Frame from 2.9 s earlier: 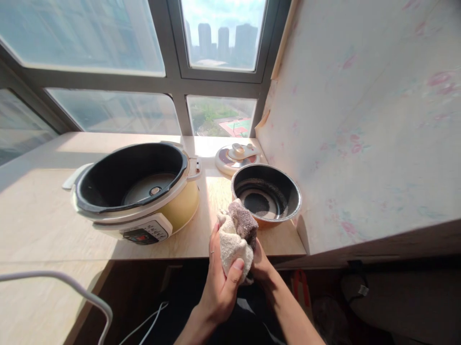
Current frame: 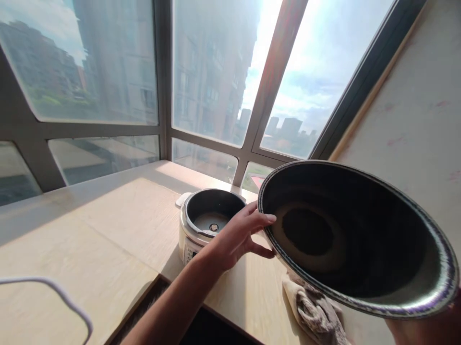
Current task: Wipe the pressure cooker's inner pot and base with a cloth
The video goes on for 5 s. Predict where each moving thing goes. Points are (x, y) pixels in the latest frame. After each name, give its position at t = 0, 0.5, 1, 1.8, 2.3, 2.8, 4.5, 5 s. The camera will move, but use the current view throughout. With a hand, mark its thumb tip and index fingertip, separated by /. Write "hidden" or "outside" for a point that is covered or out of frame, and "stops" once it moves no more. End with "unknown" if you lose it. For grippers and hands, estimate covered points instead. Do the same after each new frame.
black-lined inner pot: (353, 240) (237, 185) (214, 193) (221, 203) (220, 207) (218, 211) (206, 216) (206, 220)
yellow and white pressure cooker base: (209, 225) (209, 225) (209, 225) (209, 225) (209, 225) (209, 225) (206, 232) (203, 237)

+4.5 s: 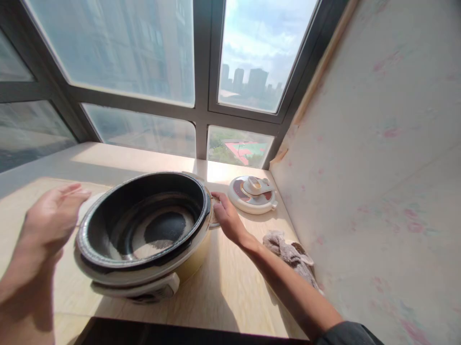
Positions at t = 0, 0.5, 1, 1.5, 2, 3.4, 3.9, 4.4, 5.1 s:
black-lined inner pot: (146, 220) (145, 229) (154, 227) (156, 222) (158, 225) (158, 225) (158, 225) hidden hidden
yellow and white pressure cooker base: (149, 245) (146, 253) (155, 252) (158, 245) (163, 248) (166, 243) (155, 256) (151, 267) (155, 268)
white and red-brown cooker lid: (253, 194) (253, 194) (253, 194) (253, 194) (249, 193) (227, 163) (140, 207) (128, 225) (145, 215)
left hand: (90, 191)/(88, 190) (99, 192)/(110, 193) (101, 192)/(105, 193) (97, 198)/(102, 196) (96, 200)/(102, 197) (75, 207)/(100, 197) (77, 211)/(104, 196) stops
right hand: (214, 201)/(207, 194) (215, 205)/(212, 196) (215, 206)/(211, 197) (215, 201)/(212, 198) (241, 183)/(245, 178) (227, 124)/(232, 127) (132, 160)/(151, 149) (122, 182)/(136, 160) (137, 182)/(154, 171)

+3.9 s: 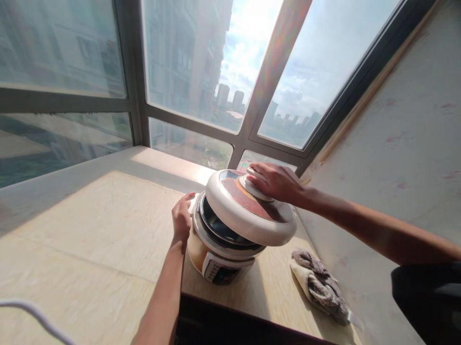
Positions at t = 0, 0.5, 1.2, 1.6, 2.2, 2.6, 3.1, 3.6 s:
yellow and white pressure cooker base: (222, 247) (218, 256) (221, 256) (222, 256) stops
white and red-brown cooker lid: (250, 206) (241, 216) (238, 213) (237, 213) (239, 213) (238, 215) (237, 216) (235, 217)
right hand: (248, 177)/(249, 170) (237, 189)/(237, 176) (234, 189)/(236, 183) (234, 190)/(237, 186) (235, 190)/(237, 185) (235, 189)/(240, 186) (232, 194)/(239, 188) (232, 196)/(235, 190)

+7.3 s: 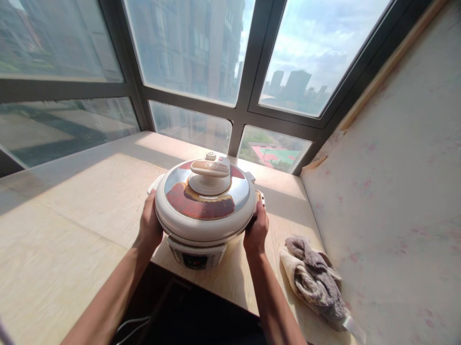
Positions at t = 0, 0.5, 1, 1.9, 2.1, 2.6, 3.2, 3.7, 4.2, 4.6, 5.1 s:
yellow and white pressure cooker base: (202, 245) (259, 268) (294, 282) (301, 268) (303, 263) stops
white and red-brown cooker lid: (206, 195) (270, 214) (315, 226) (332, 225) stops

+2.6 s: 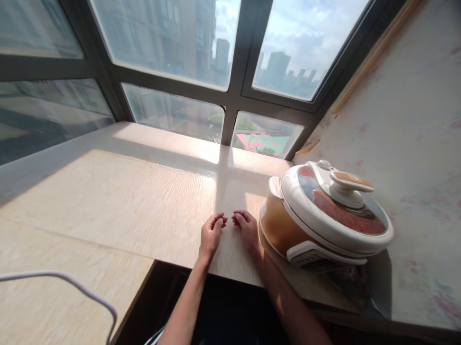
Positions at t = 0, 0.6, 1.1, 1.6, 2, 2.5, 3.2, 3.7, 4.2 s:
left hand: (223, 218)/(225, 214) (227, 225)/(232, 222) stops
right hand: (237, 214)/(234, 213) (231, 221)/(226, 222) (230, 223)/(229, 224) stops

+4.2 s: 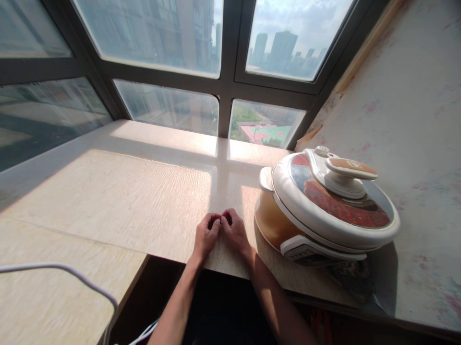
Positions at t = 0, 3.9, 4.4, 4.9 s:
yellow and white pressure cooker base: (306, 232) (142, 218) (101, 208) (115, 201)
white and red-brown cooker lid: (336, 195) (124, 168) (71, 159) (85, 158)
right hand: (223, 217)/(222, 218) (193, 173)/(195, 163) (157, 161)/(156, 160) (201, 204)/(197, 198)

